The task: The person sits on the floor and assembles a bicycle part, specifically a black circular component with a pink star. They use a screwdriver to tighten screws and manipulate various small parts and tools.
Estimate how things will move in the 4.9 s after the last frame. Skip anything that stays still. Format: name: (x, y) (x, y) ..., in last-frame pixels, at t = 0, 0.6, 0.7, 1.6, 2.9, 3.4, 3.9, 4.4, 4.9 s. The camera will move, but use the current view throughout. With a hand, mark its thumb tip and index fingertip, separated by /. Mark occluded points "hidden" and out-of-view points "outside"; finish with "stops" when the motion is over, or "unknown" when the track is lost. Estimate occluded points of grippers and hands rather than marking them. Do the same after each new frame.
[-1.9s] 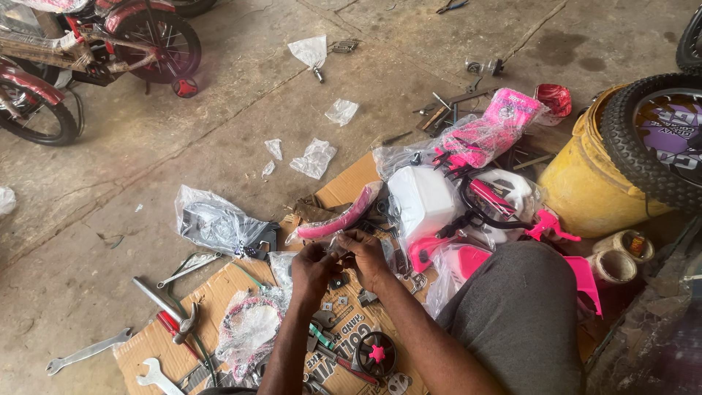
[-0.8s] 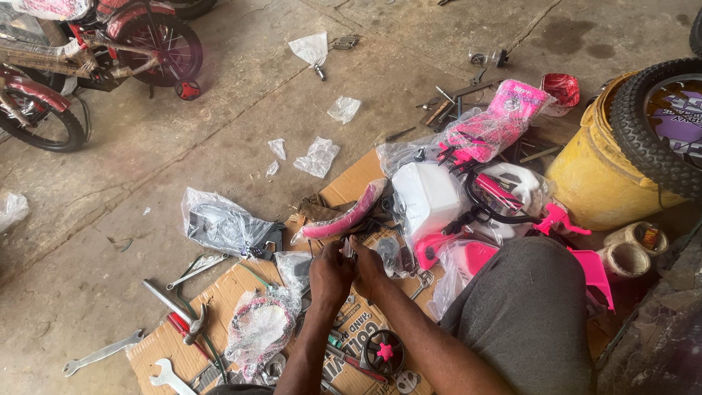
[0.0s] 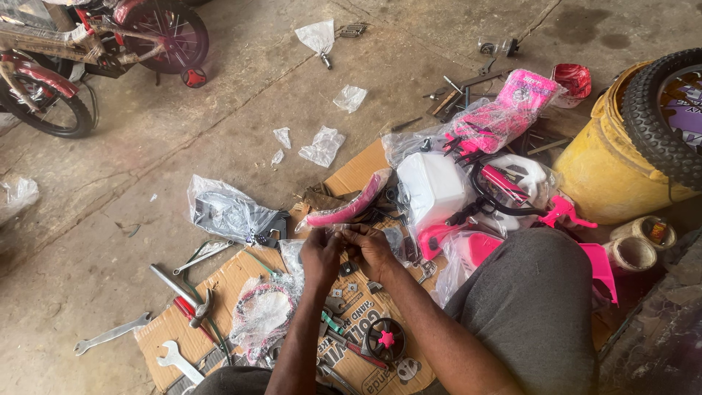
small clear hardware bag: (338, 230) (337, 233) (338, 233) (337, 235) (332, 234) (345, 232) (344, 232) (352, 229) (345, 233)
left hand: (336, 233)/(334, 237) (329, 237)/(327, 233) (331, 238)/(327, 228) (331, 236)/(330, 230) (325, 227)/(331, 228) (340, 230)/(339, 225) (337, 225)/(338, 224) (353, 238)/(347, 226) (336, 235)/(336, 230)

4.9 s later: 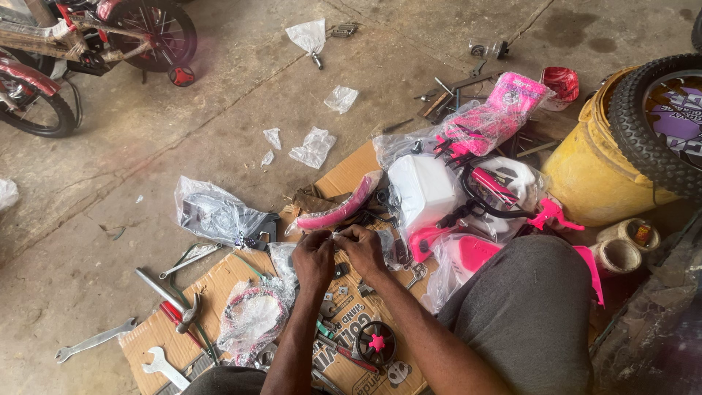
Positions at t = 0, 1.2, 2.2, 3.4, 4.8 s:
black training wheel: (375, 342) (375, 342) (375, 342) (342, 269) (350, 214)
pink star hub cap: (377, 342) (377, 342) (377, 342) hidden (357, 217)
small clear hardware bag: (336, 236) hidden hidden (378, 337) (378, 337)
left hand: (326, 238)/(327, 233) (314, 222)/(319, 224) (309, 216)/(315, 218) (328, 218)/(321, 222) (344, 211)/(341, 208)
right hand: (333, 237)/(333, 238) (345, 231)/(338, 228) (353, 271)/(349, 268) (329, 254)/(345, 237) (353, 233)/(367, 207)

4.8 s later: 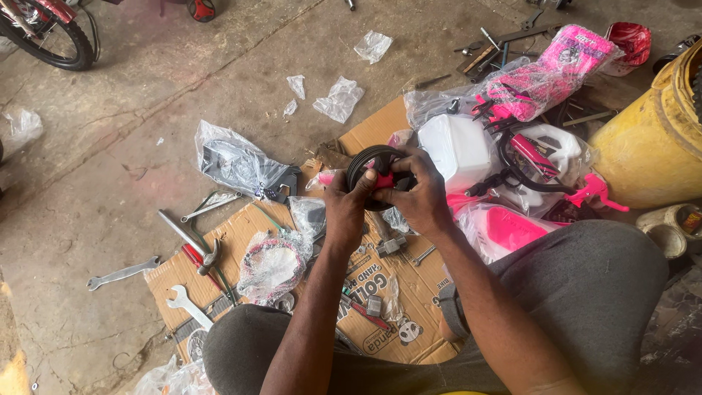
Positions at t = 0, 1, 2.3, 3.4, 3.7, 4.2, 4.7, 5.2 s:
black training wheel: (376, 176) (363, 169) (365, 182) (366, 168) (361, 164) (341, 172) (319, 165) (330, 167)
pink star hub cap: (383, 180) (365, 177) (370, 195) (376, 172) (365, 166) (347, 177) (329, 165) (338, 165)
small silver wrench: (423, 255) (423, 255) (423, 255) (423, 255) (423, 255) (435, 236) (368, 156) (326, 186)
left hand: (369, 172)/(366, 169) (341, 170)/(352, 159) (364, 178)/(351, 181) (370, 173)/(363, 155) (352, 161)/(349, 147) (305, 171)/(328, 158) (300, 163)/(309, 156) (313, 161)/(322, 158)
right hand: (376, 195)/(393, 171) (378, 192)/(395, 155) (384, 185)/(380, 170) (394, 179)/(385, 153) (418, 181)/(417, 194) (410, 248)/(407, 247) (407, 171)/(394, 161) (367, 182)/(366, 174)

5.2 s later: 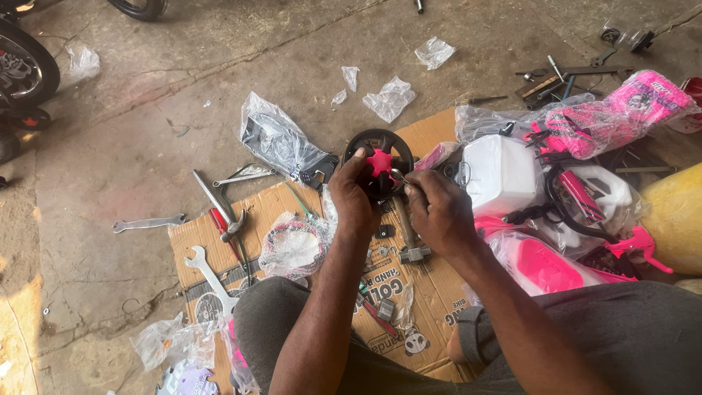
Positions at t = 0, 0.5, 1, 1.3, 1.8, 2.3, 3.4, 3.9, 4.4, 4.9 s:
black training wheel: (378, 162) (392, 173) (406, 194) (401, 194) (397, 175) (364, 174) (351, 163) (383, 173) (383, 178) (381, 185)
pink star hub cap: (380, 162) (366, 161) (273, 240) stops
small silver wrench: (403, 180) (423, 170) (453, 170) (432, 179) (443, 164) (435, 170) hidden hidden hidden hidden
black metal wheel bracket: hidden hidden hidden hidden hidden hidden (423, 168) (415, 195) (416, 206) (406, 215)
left hand: (358, 153)/(367, 152) (368, 164)/(378, 157) (417, 186)/(410, 174) (409, 179)/(404, 173) (384, 172)/(359, 162) (355, 166)/(362, 160) (330, 157)/(340, 150) (372, 166)/(372, 156) (389, 176)/(374, 168) (391, 185)/(380, 174)
right hand: (410, 185)/(411, 176) (425, 177)/(423, 176) (442, 179)/(434, 173) (424, 183)/(419, 183) (413, 177)/(425, 167) (428, 176)/(420, 175) (419, 169)/(415, 169) (412, 205)/(413, 184) (410, 214)/(414, 185) (399, 218)/(403, 192)

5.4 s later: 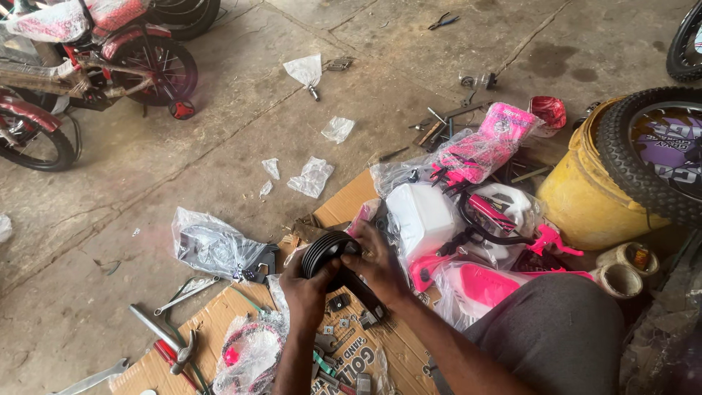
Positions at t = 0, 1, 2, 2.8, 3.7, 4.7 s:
black training wheel: (330, 258) (344, 238) (311, 230) (310, 237) (317, 246) (327, 238)
black metal wheel bracket: (364, 294) hidden (335, 297) (311, 300) (322, 312) (329, 302)
left hand: (334, 262)/(323, 248) (337, 261)/(340, 247) (314, 260)/(319, 239) (279, 246)/(303, 243) (291, 255)/(313, 248) (312, 251)/(325, 241)
right hand: (345, 259)/(350, 234) (346, 251)/(358, 233) (369, 229)/(371, 243) (363, 313)/(366, 305) (369, 319)/(368, 314) (378, 223)/(379, 230)

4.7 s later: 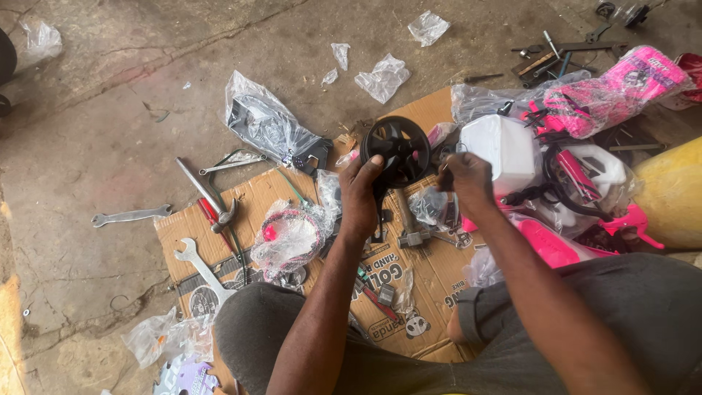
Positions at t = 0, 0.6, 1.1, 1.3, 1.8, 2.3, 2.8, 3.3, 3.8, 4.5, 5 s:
black training wheel: (395, 151) (413, 170) (415, 172) (416, 174) (417, 170) (429, 169) (438, 173) (437, 171) (433, 170) (437, 166) (442, 161)
black metal wheel bracket: (378, 215) hidden hidden hidden (388, 229) hidden hidden hidden hidden (411, 230) (410, 202)
small metal nut: (443, 167) hidden hidden hidden (458, 169) (466, 162) (454, 172) hidden hidden (475, 153) (465, 157)
small metal washer: hidden (424, 169) (426, 169) (425, 171) (422, 169) (436, 168) hidden hidden hidden (435, 161) (445, 160)
left hand: (377, 160)/(389, 155) (403, 173)/(409, 173) (400, 171)/(411, 169) (401, 172)/(412, 175) (402, 178)/(411, 167) (413, 172)/(423, 172) (434, 175)/(431, 186) (439, 174)/(425, 191) (433, 171)/(425, 189) (390, 148)/(423, 150) (405, 155)/(431, 161)
right hand: (445, 152)/(442, 160) (428, 170)/(434, 168) (431, 167)/(437, 164) (429, 171)/(436, 167) (465, 156)/(461, 152) (470, 167)/(464, 154) (460, 175)/(458, 168) (460, 175)/(457, 169) (452, 173)/(449, 163) (479, 157)/(481, 150) (471, 164)/(472, 155)

